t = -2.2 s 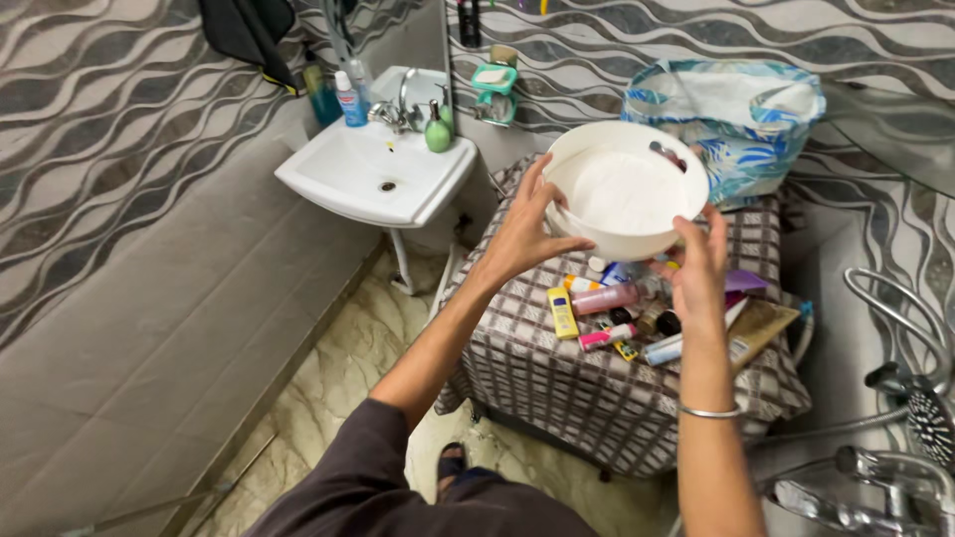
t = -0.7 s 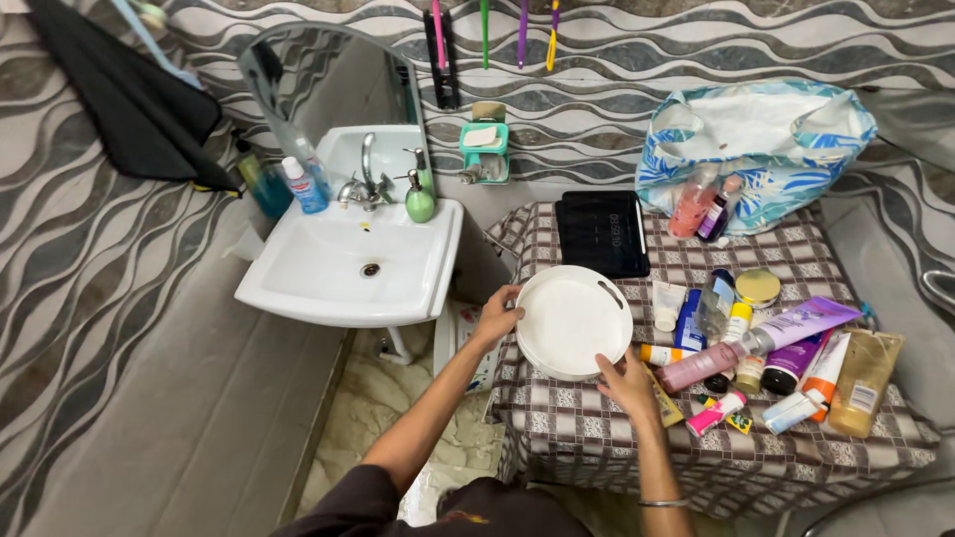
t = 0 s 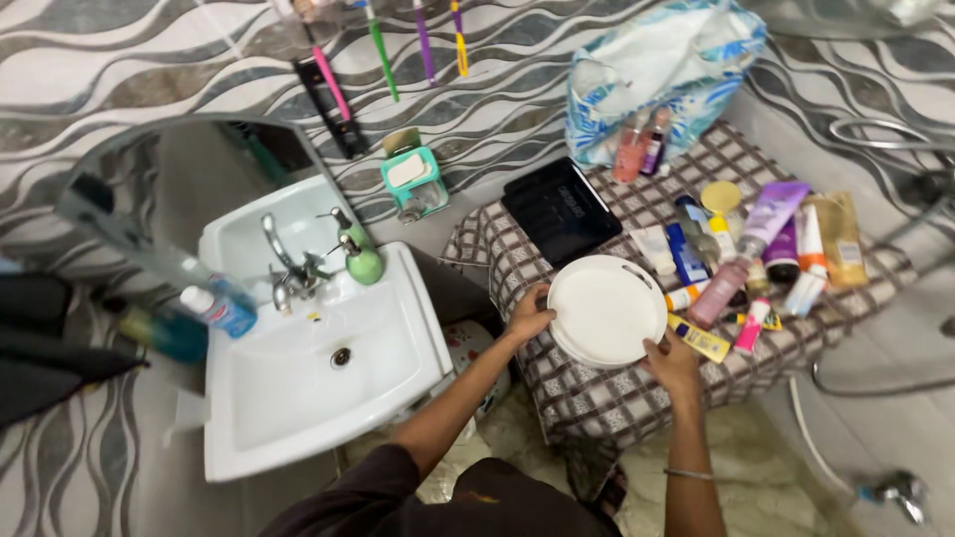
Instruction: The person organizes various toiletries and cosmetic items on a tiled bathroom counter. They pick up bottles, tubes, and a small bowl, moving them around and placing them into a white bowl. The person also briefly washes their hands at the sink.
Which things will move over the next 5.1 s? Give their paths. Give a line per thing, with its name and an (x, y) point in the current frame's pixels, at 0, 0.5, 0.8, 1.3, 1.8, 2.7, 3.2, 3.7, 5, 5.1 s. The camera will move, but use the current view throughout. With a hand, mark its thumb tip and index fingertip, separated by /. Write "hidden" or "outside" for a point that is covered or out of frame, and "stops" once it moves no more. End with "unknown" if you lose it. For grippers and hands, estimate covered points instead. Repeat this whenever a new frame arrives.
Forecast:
left hand: (553, 313)/(551, 288) (561, 309)/(558, 284) (555, 312)/(546, 283) (671, 422)/(668, 387) outside outside outside outside outside outside
right hand: (645, 344)/(650, 323) (648, 343)/(666, 330) (662, 362)/(681, 349) (673, 432)/(672, 401) outside outside outside outside outside outside

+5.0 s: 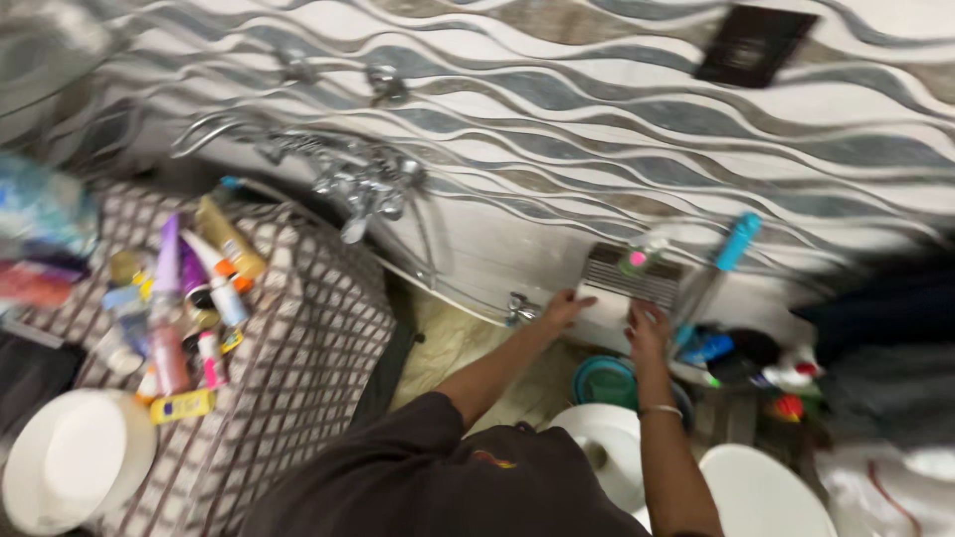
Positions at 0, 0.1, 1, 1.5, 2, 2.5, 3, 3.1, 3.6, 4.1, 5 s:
small yellow lotion bottle: (182, 404) (182, 404) (182, 404) (182, 404) (177, 407) (140, 401) outside outside (24, 435) stops
left hand: (600, 295)/(590, 293) (597, 293)/(587, 291) (405, 373)/(411, 367) (220, 437)/(225, 427) (14, 530)/(0, 530) (27, 472)/(11, 468) outside outside outside outside outside
right hand: (631, 296)/(639, 297) (628, 301)/(636, 296) (585, 327)/(596, 323) (278, 370)/(281, 353) (184, 432)/(170, 404) (120, 416)/(108, 392) outside outside outside (1, 439)/outside (13, 420)/(5, 412)

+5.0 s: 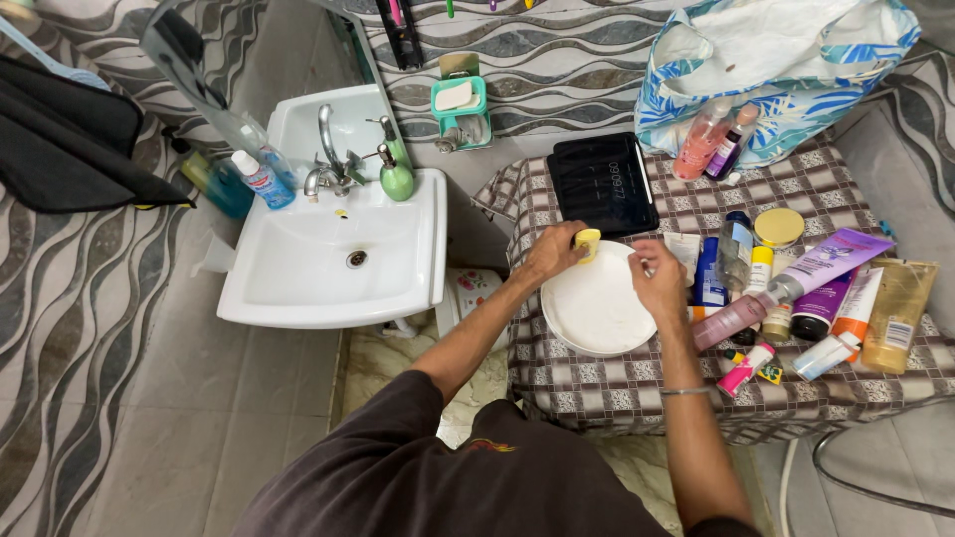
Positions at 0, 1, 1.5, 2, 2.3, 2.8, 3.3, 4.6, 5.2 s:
right hand: (634, 256)/(635, 244) (645, 231)/(636, 208) (622, 226)/(610, 213) (620, 224)/(608, 210) (604, 223)/(592, 212) (640, 255)/(643, 238) (624, 248)/(633, 224) (767, 305)/(776, 281) (735, 307)/(779, 311)

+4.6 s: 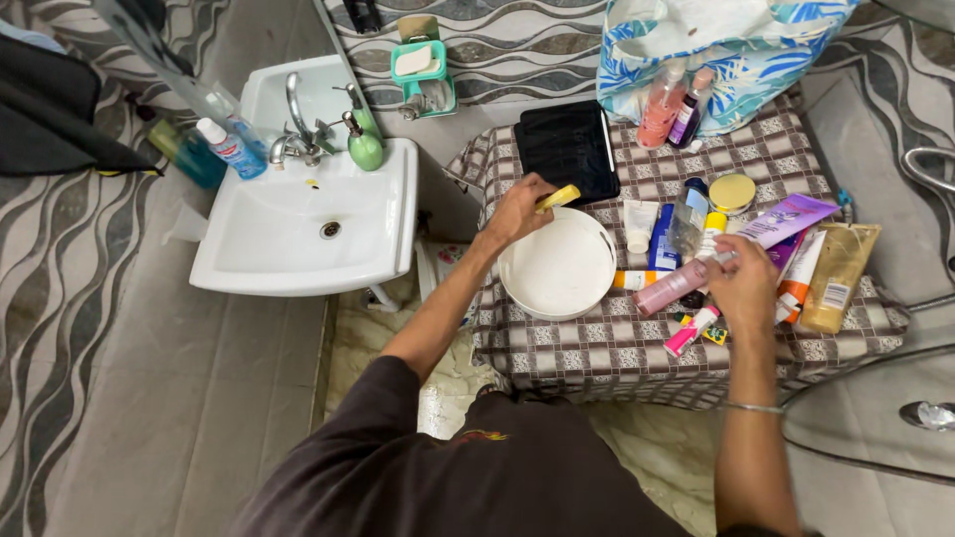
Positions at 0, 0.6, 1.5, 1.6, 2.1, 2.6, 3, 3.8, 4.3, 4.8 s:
small yellow lotion bottle: (557, 198) (551, 211) (536, 212) stops
left hand: (550, 214)/(556, 192) (544, 214)/(558, 193) (535, 215)/(541, 189) (534, 218)/(536, 186) (520, 240)/(516, 199) (514, 258)/(518, 217) (515, 253)/(519, 220) (507, 248)/(515, 223) (547, 234)/(550, 213) (648, 355)/(661, 341)
right hand: (709, 264)/(718, 240) (680, 266)/(722, 270) (580, 257)/(599, 239) (535, 269)/(549, 249) (524, 270)/(529, 265) (535, 258)/(539, 256) (532, 259)/(535, 256) (554, 245)/(554, 247) (762, 324)/(760, 331) outside

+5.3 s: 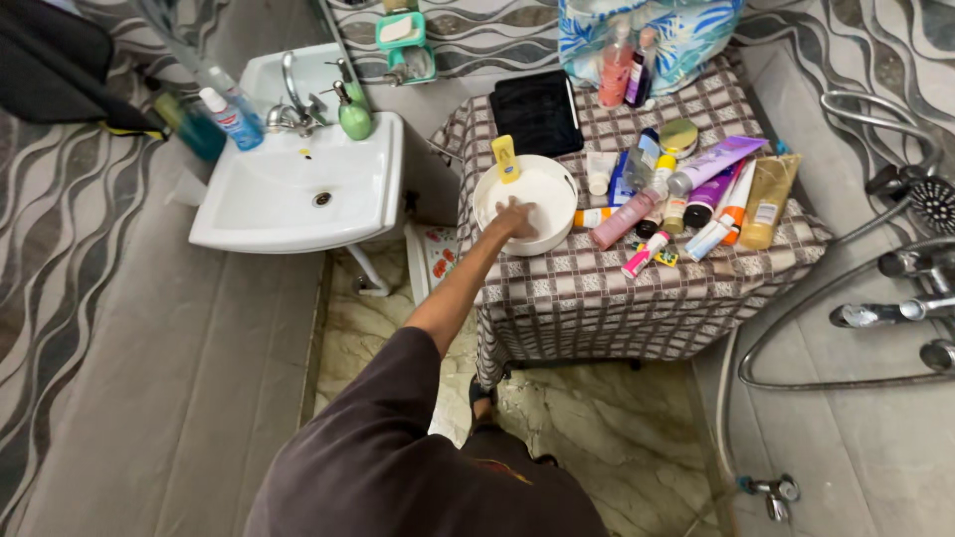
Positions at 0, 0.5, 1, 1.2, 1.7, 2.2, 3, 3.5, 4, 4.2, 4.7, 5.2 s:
pink spray bottle: (624, 218) (624, 218) (624, 218) (624, 218) (624, 218) (624, 218) (636, 209) (629, 200) (587, 154) (550, 150) (532, 151) (529, 153)
left hand: (538, 239)/(538, 200) (543, 242)/(546, 207) (529, 251)/(538, 205) (525, 253)/(537, 205) (520, 252)/(538, 204) (506, 181)/(491, 166) (619, 237)/(612, 204) (632, 227)/(611, 194) (522, 153)/(499, 132) (511, 166)/(485, 131) (514, 166)/(503, 146) (510, 160)/(502, 143)
right hand: (749, 463)/(753, 459) (718, 368)/(727, 360) (539, 172)/(553, 138) (507, 149)/(508, 108) (508, 148)/(502, 133) (624, 128)/(639, 108) (636, 195)/(667, 192) (625, 191)/(646, 185) (582, 153)/(597, 131) (549, 152)/(559, 129) (527, 153)/(537, 132) (521, 152)/(531, 130)

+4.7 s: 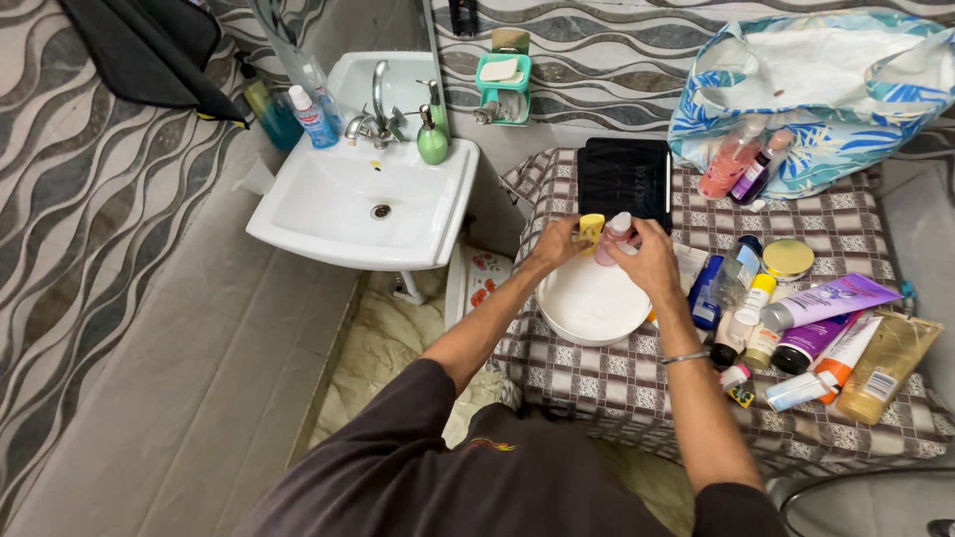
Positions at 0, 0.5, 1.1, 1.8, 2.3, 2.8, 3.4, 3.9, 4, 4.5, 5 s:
left hand: (588, 244)/(581, 219) (585, 237)/(581, 215) (584, 241)/(579, 212) (578, 241)/(572, 201) (627, 299)/(632, 281) (739, 295)/(735, 267) (729, 291)/(716, 266) (755, 278)/(730, 258) (752, 284)/(729, 261) (712, 308)/(700, 284) (647, 305)/(638, 284)
right hand: (608, 246)/(625, 225) (602, 243)/(619, 220) (604, 245)/(628, 216) (663, 272)/(698, 255) (816, 286)/(851, 278) (789, 282)/(802, 230) (790, 278)/(795, 232) (777, 268)/(795, 224) (791, 275)/(807, 230) (774, 237)/(799, 210) (745, 215)/(766, 209)

